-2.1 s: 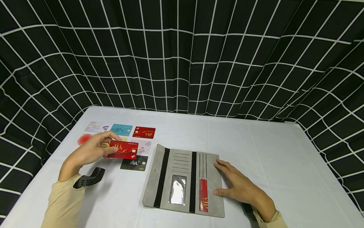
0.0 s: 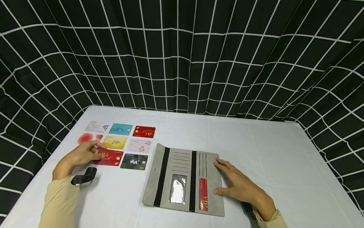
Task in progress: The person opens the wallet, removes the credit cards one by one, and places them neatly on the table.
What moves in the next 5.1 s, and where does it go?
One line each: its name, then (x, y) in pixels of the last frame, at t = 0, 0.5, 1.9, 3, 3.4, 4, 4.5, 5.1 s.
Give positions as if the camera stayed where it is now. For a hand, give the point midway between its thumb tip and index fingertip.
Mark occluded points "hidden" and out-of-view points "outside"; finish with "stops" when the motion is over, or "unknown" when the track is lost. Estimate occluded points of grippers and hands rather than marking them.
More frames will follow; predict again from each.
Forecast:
left hand: (108, 154) (106, 153) (138, 145) (163, 152) (173, 154) (186, 161) (200, 173) (206, 182)

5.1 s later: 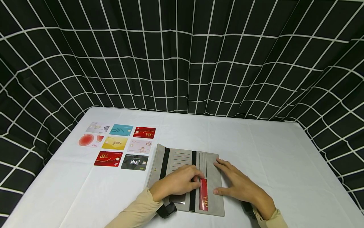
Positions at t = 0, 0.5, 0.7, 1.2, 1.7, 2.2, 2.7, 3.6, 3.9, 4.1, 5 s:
red VIP card: (204, 194) (204, 194) (204, 194) (203, 194) (201, 194) (198, 197) (196, 200) (189, 195) (184, 187) (180, 182) (154, 164)
left hand: (206, 182) (206, 184) (206, 184) (206, 184) (204, 185) (201, 187) (199, 190) (189, 186) (184, 178) (180, 174) (152, 158)

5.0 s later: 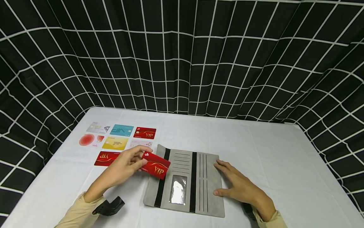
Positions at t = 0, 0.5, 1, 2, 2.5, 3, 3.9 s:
red VIP card: (154, 165) (143, 161) (126, 155) (98, 152) (88, 152) (85, 153) hidden
left hand: (153, 158) (141, 154) (124, 149) (94, 143) (85, 144) (81, 146) unknown

